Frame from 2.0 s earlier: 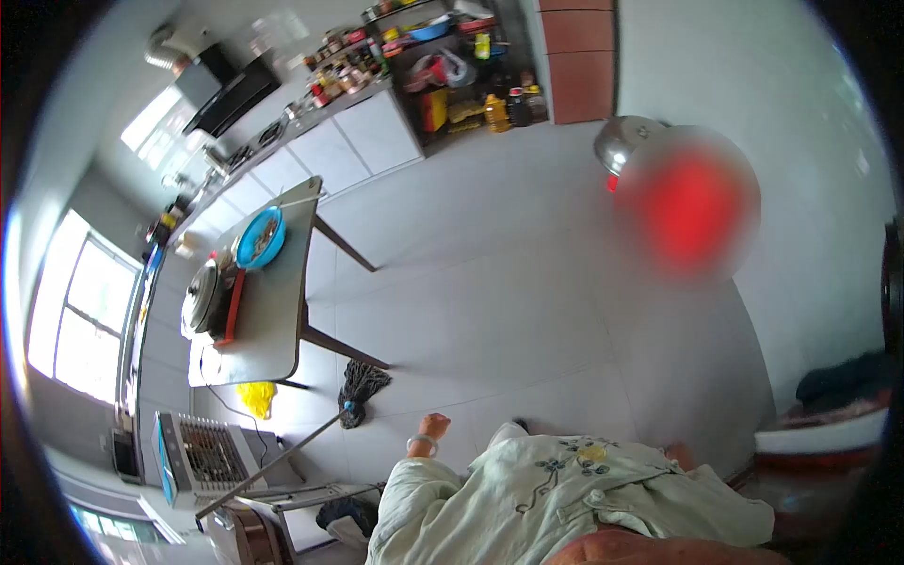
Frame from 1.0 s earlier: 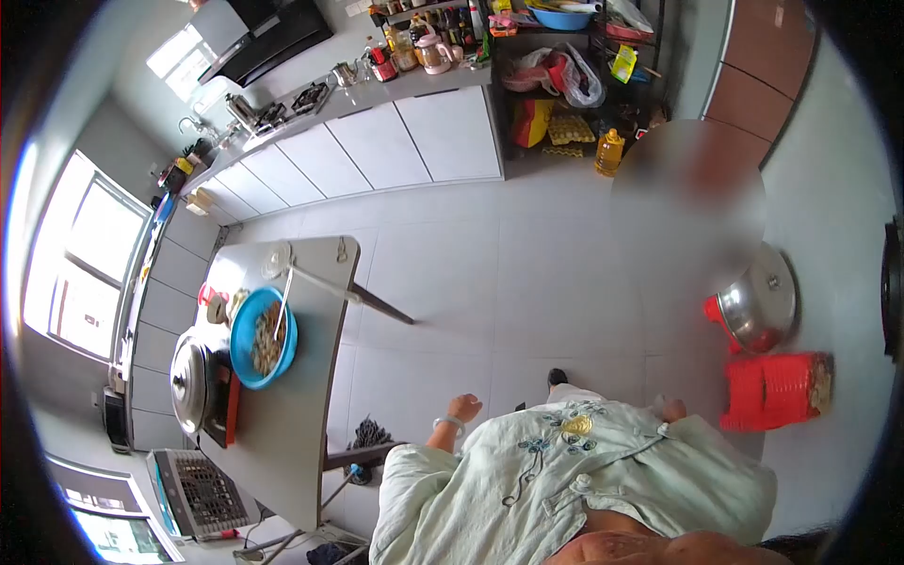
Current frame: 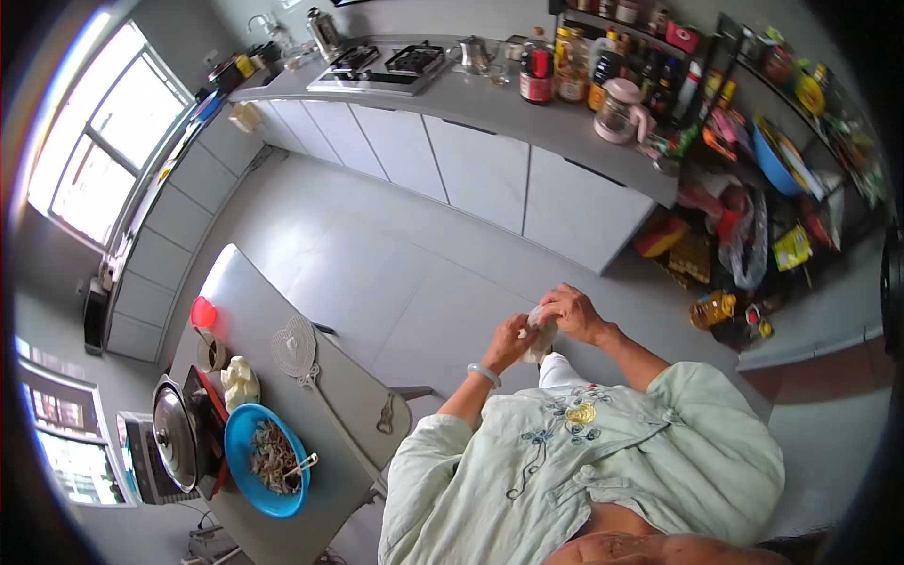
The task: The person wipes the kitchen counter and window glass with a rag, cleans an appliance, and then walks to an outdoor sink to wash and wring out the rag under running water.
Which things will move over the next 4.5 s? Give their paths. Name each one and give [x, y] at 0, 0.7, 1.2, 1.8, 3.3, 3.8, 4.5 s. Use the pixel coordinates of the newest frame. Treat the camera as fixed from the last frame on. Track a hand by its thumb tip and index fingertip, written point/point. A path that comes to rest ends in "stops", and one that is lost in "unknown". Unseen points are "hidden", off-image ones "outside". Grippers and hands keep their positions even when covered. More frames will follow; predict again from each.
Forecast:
grey rag: [540, 333] [431, 186] [337, 150] [273, 131] [197, 142] [188, 145] [188, 128]
left hand: [536, 335]/[531, 317] [422, 192]/[422, 194] [320, 159]/[323, 156] [258, 136]/[264, 132] [180, 174]/[182, 174] [165, 173]/[167, 173] [165, 161]/[167, 161]
right hand: [553, 314]/[543, 320] [429, 168]/[421, 167] [344, 129]/[338, 131] [269, 117]/[270, 126] [194, 137]/[197, 137] [185, 140]/[189, 139] [185, 125]/[189, 123]

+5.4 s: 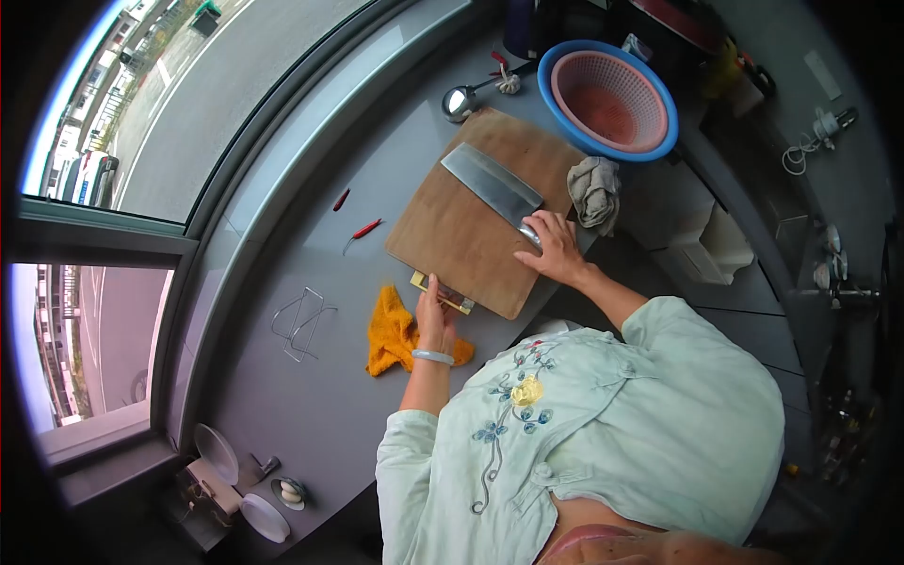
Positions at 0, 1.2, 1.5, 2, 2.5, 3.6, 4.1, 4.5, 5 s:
wooden cutting board: [483, 212] [358, 287] [260, 294] [257, 307] [260, 305] [264, 301] [274, 291] [238, 292] [226, 278]
steel cleaver: [494, 191] [438, 129] [368, 118] [316, 152] [270, 142] [302, 329] [261, 313] stops
metal wire rack: [302, 323] [302, 323] [302, 323] [302, 323] [302, 323] [302, 323] [299, 319] [267, 314] [267, 314]
left hand: [434, 277]/[442, 290] [294, 382]/[310, 385] [175, 405]/[203, 400] [211, 415]/[223, 403] [211, 406]/[227, 401] [214, 406]/[230, 399] [215, 387]/[218, 377] [185, 381]/[187, 368] [173, 364]/[178, 356]
right hand: [526, 249]/[530, 218] [441, 152]/[426, 163] [356, 154]/[341, 153] [302, 203]/[295, 197] [300, 227]/[292, 213] [322, 304]/[299, 310] [303, 303]/[305, 303] [266, 301]/[270, 301] [274, 314]/[283, 306]

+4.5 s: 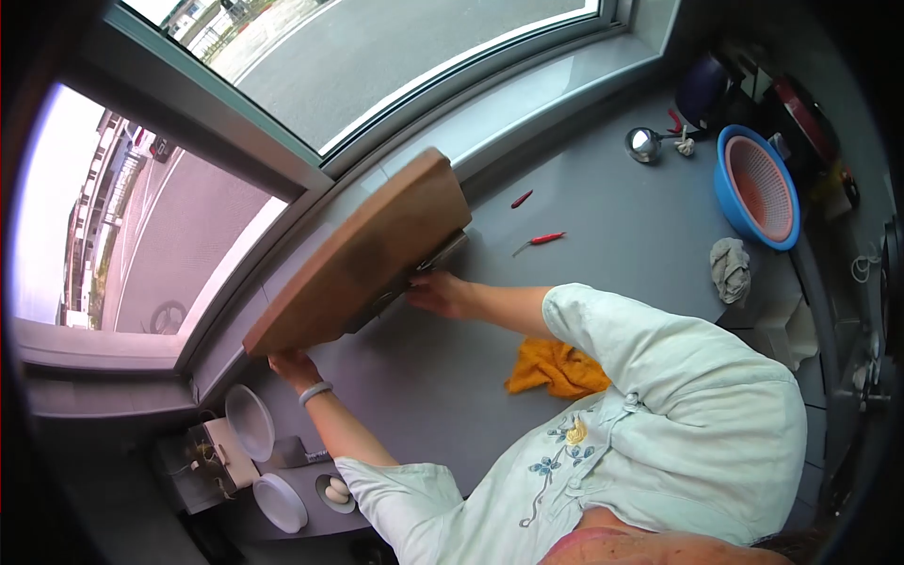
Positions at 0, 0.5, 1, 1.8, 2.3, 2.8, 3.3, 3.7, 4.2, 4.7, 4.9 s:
grey rag: [729, 270] [729, 270] [729, 270] [727, 266] [678, 209] [697, 220] [636, 279] [710, 242] [643, 259] [507, 439] [551, 400]
orange cloth: [555, 369] [555, 369] [555, 369] [555, 369] [571, 359] [554, 366] [484, 375] [477, 384] [468, 472] [510, 529] [506, 518]
wooden cutting board: [362, 258] [343, 237] [345, 232] [349, 239] stops
left hand: [264, 342]/[268, 326] [247, 315]/[254, 307] [246, 301]/[253, 295] [362, 329]/[356, 330] [584, 357]/[570, 338] [546, 364]/[542, 349] [494, 380]/[482, 371] [501, 398]/[484, 389] [481, 500]/[468, 496] [514, 552]/[502, 550] [508, 544]/[495, 541]
right hand: [411, 280]/[409, 281] [416, 298]/[419, 290] [542, 277]/[537, 273] [712, 271]/[714, 253] [632, 207]/[632, 183] [681, 235]/[680, 213] [631, 317]/[617, 305] [704, 260]/[701, 242] [621, 272]/[617, 251] [532, 459]/[510, 463] [575, 402]/[560, 404]

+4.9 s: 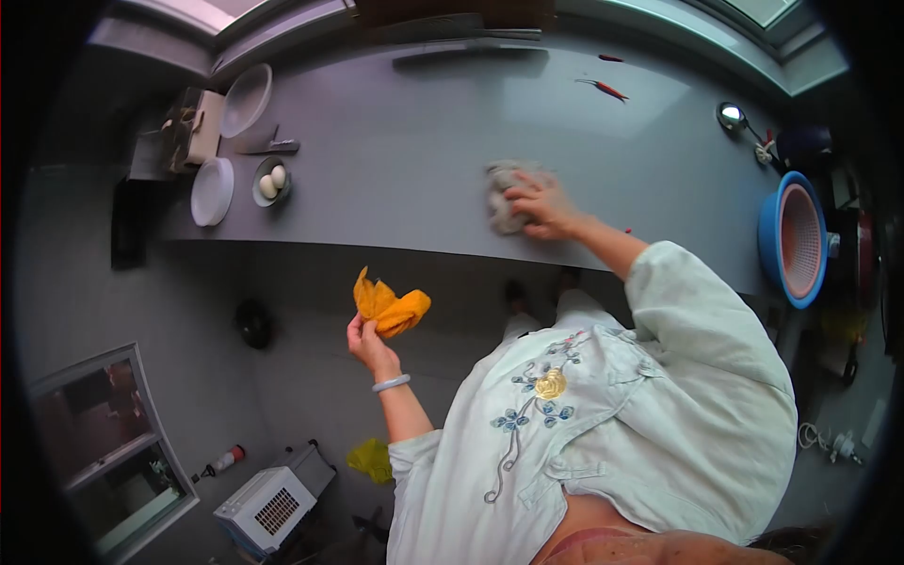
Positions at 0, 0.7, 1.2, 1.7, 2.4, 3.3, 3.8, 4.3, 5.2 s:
grey rag: [514, 196] [708, 234] [745, 220] [752, 189] [742, 187] outside hidden hidden hidden
orange cloth: [388, 305] [381, 246] [448, 147] stops
left hand: [370, 320]/[362, 310] [363, 255]/[355, 240] [461, 164]/[458, 150] [486, 142]/[475, 126] [547, 160]/[523, 119] [534, 125]/[490, 77] [534, 123]/[491, 75] unknown
right hand: [532, 227]/[518, 215] [677, 253]/[685, 235] [712, 225]/[728, 213] [750, 175]/[744, 165] [711, 196]/[728, 169] [740, 9]/outside unknown

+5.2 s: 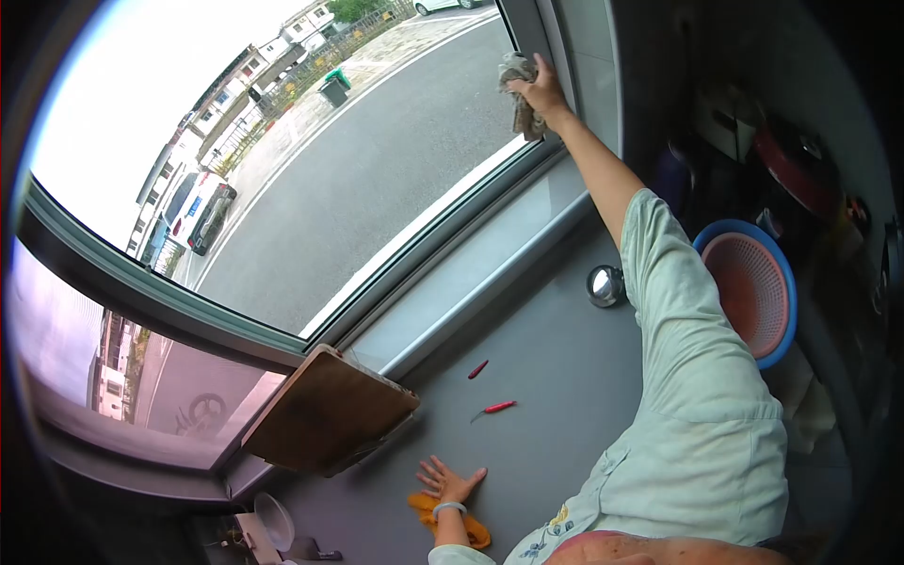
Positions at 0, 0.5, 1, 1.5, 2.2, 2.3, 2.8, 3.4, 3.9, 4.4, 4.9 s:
grey rag: [521, 93] [525, 85] [480, 119] [393, 196] [302, 282] [295, 288] [282, 313] [201, 168] [210, 162] [332, 220] [409, 143]
sliding glass window pane: [304, 162] [308, 195] [276, 211] [229, 243] [181, 293] [177, 296] [159, 304] stops
right hand: [507, 84]/[536, 53] [515, 73]/[513, 63] [466, 112]/[469, 85] [388, 206]/[382, 143] [311, 293]/[289, 237] [304, 302]/[281, 246] [293, 327]/[259, 275] [179, 136]/[175, 117] [224, 145]/[212, 144] [341, 203]/[326, 214] [422, 139]/[403, 136]

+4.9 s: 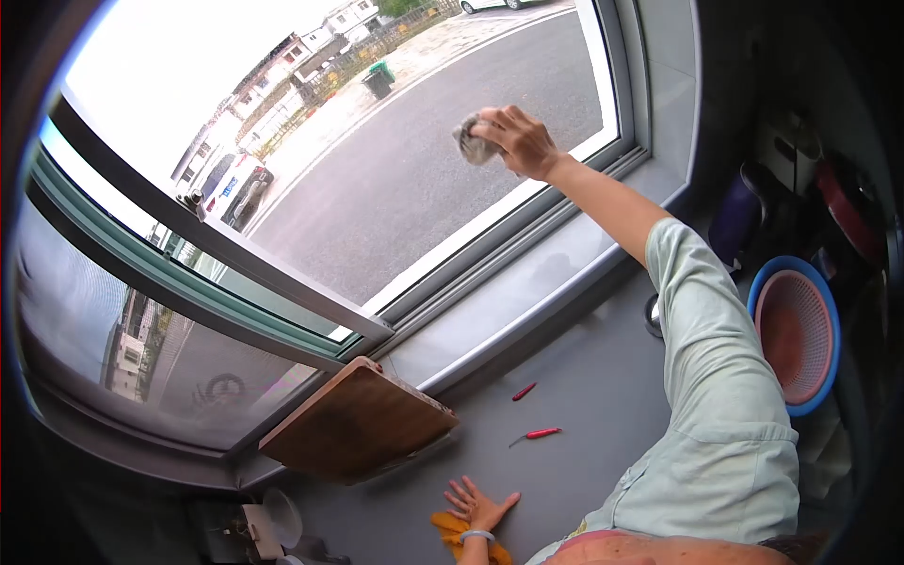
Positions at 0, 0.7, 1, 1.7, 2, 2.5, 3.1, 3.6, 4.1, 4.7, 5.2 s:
grey rag: [476, 138] [575, 60] outside [530, 91] [390, 244] [339, 245] [303, 248] [278, 309] [321, 271] [455, 218] [525, 165]
sliding glass window pane: [184, 275] [184, 275] [184, 275] [184, 275] [184, 275] [184, 275] [184, 275] [186, 299] [240, 295] [281, 231] [332, 168]
right hand: [491, 135]/[470, 130] [578, 35]/[594, 32] outside [520, 108]/[534, 86] [405, 246]/[384, 248] [346, 235]/[324, 238] [324, 243]/[292, 250] [290, 318]/[257, 286] [327, 262]/[289, 243] [472, 208]/[421, 160] [543, 156]/[504, 106]

